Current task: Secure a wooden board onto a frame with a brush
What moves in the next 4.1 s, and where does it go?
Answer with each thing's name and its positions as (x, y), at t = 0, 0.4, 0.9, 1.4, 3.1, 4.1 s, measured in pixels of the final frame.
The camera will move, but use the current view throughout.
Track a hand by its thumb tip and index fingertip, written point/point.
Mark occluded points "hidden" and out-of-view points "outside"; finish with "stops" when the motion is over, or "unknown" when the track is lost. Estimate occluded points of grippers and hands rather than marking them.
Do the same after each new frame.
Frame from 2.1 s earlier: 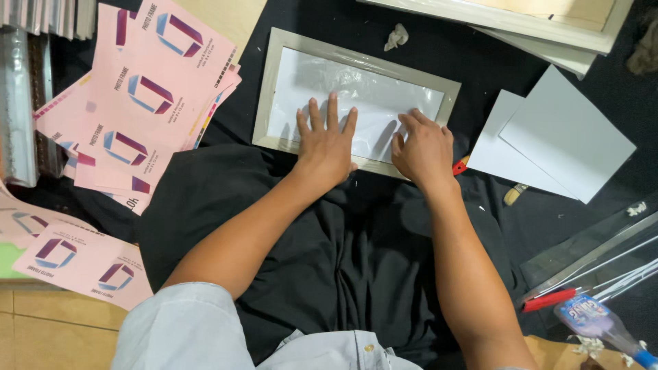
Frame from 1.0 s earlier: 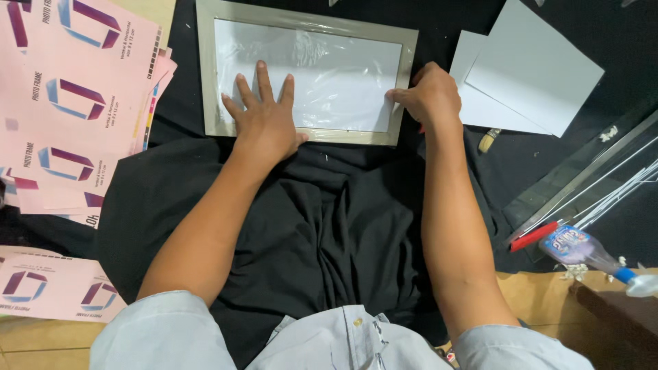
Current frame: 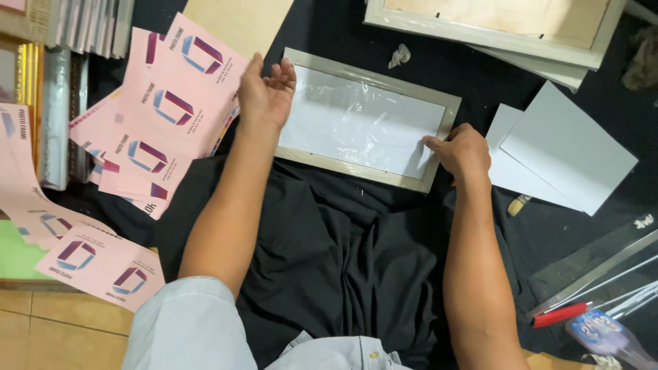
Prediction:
light wooden backing board: (236, 26) (233, 17) (217, 10) (93, 57) hidden (388, 134)
left hand: (260, 55)/(268, 66) (252, 52)/(260, 57) (250, 27)/(248, 20) (96, 60)/(105, 68) (354, 200)/(364, 141) (289, 98)/(291, 91)
right hand: (426, 136)/(452, 141) (428, 136)/(452, 142) (427, 135)/(452, 141) (426, 123)/(464, 121) unknown

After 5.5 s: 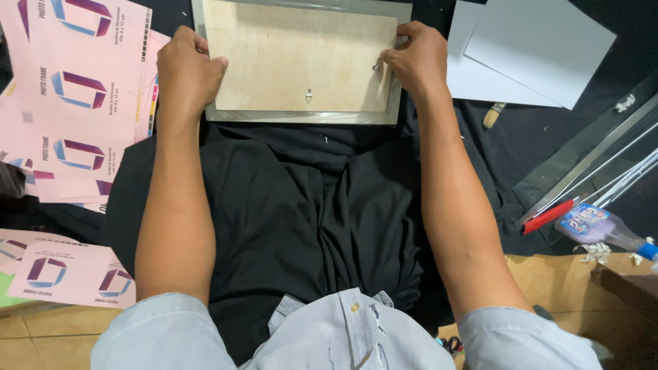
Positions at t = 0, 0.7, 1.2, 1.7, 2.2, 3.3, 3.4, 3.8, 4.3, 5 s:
left hand: (221, 60)/(204, 53) (220, 54)/(206, 39) (225, 68)/(212, 63) (208, 75)/(215, 68) (222, 76)/(212, 56) (217, 74)/(216, 64) (217, 74)/(217, 63) (232, 67)/(217, 60) (231, 65)/(213, 52) (220, 69)/(220, 59)
right hand: (389, 53)/(394, 33) (374, 68)/(396, 33) (379, 67)/(397, 25) (375, 72)/(389, 11) (376, 72)/(386, 13) (261, 91)/(238, 14) (261, 90)/(239, 14) (252, 91)/(236, 17) (254, 88)/(237, 15) (260, 89)/(242, 9)

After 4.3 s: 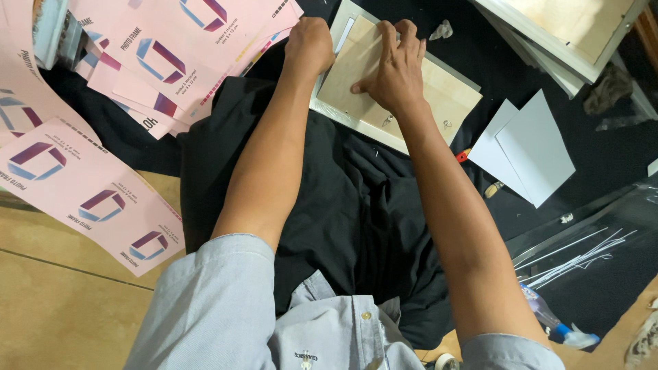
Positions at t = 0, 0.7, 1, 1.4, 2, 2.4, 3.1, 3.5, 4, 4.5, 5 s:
light wooden backing board: (399, 88) (398, 89) (403, 90) (400, 94) (399, 91) (399, 92) (400, 93) (400, 99) (397, 102) stops
left hand: (329, 58)/(319, 40) (319, 56)/(322, 49) (356, 72)/(358, 11) (359, 94)/(373, 26) (357, 96)/(374, 28) (356, 96)/(376, 27) (359, 97)/(373, 33) (357, 104)/(377, 42) (352, 108)/(375, 42) (350, 103)/(373, 45) (351, 103)/(373, 46)
right hand: (352, 85)/(382, 26) (350, 88)/(375, 23) (361, 81)/(378, 25) (403, 39)/(404, 28) (388, 37)/(400, 39) (390, 36)/(401, 40) (403, 90)/(423, 54) (431, 71)/(421, 67) (450, 79)/(456, 78) (445, 77)/(456, 75) (456, 84)/(470, 85)

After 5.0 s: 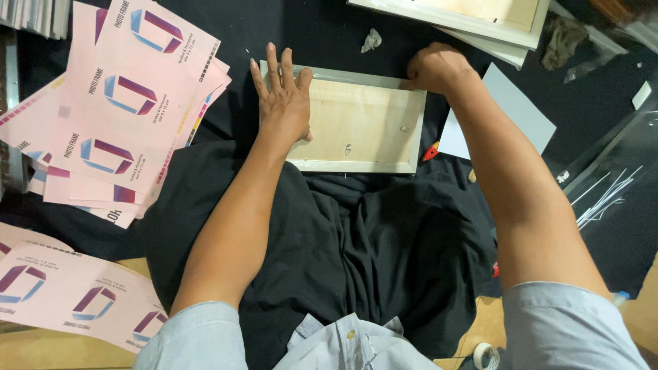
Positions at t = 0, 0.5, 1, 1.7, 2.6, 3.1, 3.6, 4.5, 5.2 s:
left hand: (302, 134)/(305, 76) (304, 136)/(305, 78) (305, 137)/(306, 75) (309, 140)/(304, 79) (279, 91)/(259, 91) (304, 109)/(301, 52) (315, 126)/(307, 61) (314, 129)/(307, 70) (314, 131)/(307, 74)
right hand: (402, 85)/(416, 81) (378, 83)/(386, 79) (379, 80)/(384, 77) (386, 126)/(406, 91) (386, 127)/(413, 93) (386, 127)/(413, 92) (383, 121)/(409, 89) (323, 66)/(328, 67) (328, 57)/(337, 55)

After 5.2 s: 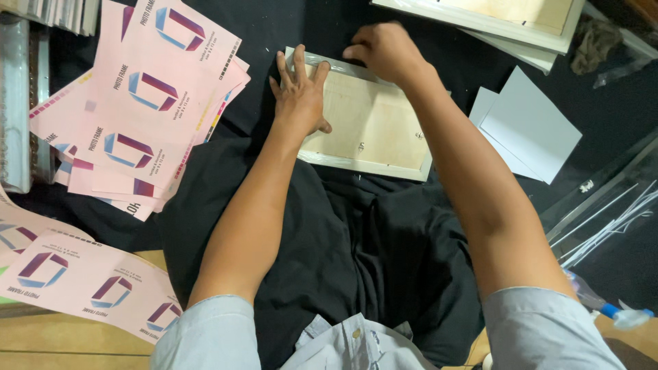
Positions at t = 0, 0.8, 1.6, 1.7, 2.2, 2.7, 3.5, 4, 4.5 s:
light wooden backing board: (362, 119) (358, 119) (364, 124) (365, 122) (376, 124) (372, 122) (372, 122) (365, 121) (365, 119)
left hand: (328, 130)/(324, 73) (343, 138)/(343, 82) (434, 160)/(397, 109) (430, 158)/(399, 108) (437, 158)/(406, 105) (449, 163)/(408, 109) (435, 158)/(405, 103) (428, 152)/(401, 101) (399, 172)/(411, 115)
right hand: (345, 57)/(354, 55) (381, 148)/(389, 101) (443, 144)/(443, 150) (443, 144)/(446, 150) (430, 144)/(444, 152) (418, 138)/(427, 145) (430, 138)/(437, 156) (429, 145)/(442, 147) (430, 141)/(439, 150)

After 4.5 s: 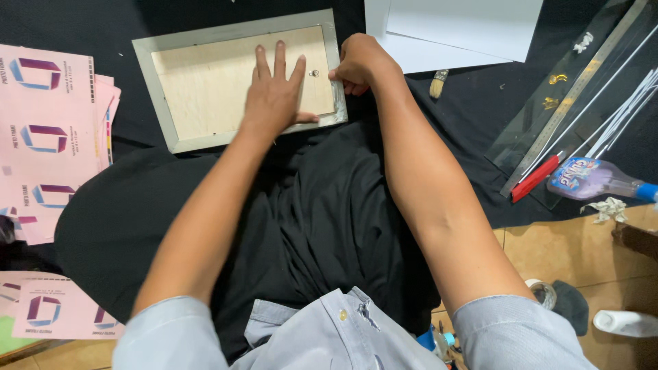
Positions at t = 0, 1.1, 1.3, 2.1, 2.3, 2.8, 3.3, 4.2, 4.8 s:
light wooden backing board: (245, 82) (237, 93) (231, 88) (235, 86) (238, 84) (237, 82) (238, 78) (229, 81) (229, 81)
white paper sheets: (452, 31) (452, 31) (452, 31) (452, 31) (452, 31) (452, 31) (452, 31) (452, 31) (454, 9)
left hand: (319, 123)/(300, 55) (286, 114)/(290, 92) (286, 112)/(288, 92) (287, 110)/(290, 88) (287, 109)/(289, 88) (290, 109)/(289, 87) (285, 107)/(289, 86) (190, 105)/(159, 130) (184, 116)/(152, 113)
right hand: (330, 76)/(343, 81) (321, 100)/(316, 101) (314, 120)/(309, 121) (304, 111)/(298, 128) (304, 106)/(298, 126) (299, 106)/(295, 119) (311, 107)/(301, 122) (309, 113)/(316, 85) (357, 73)/(369, 63)

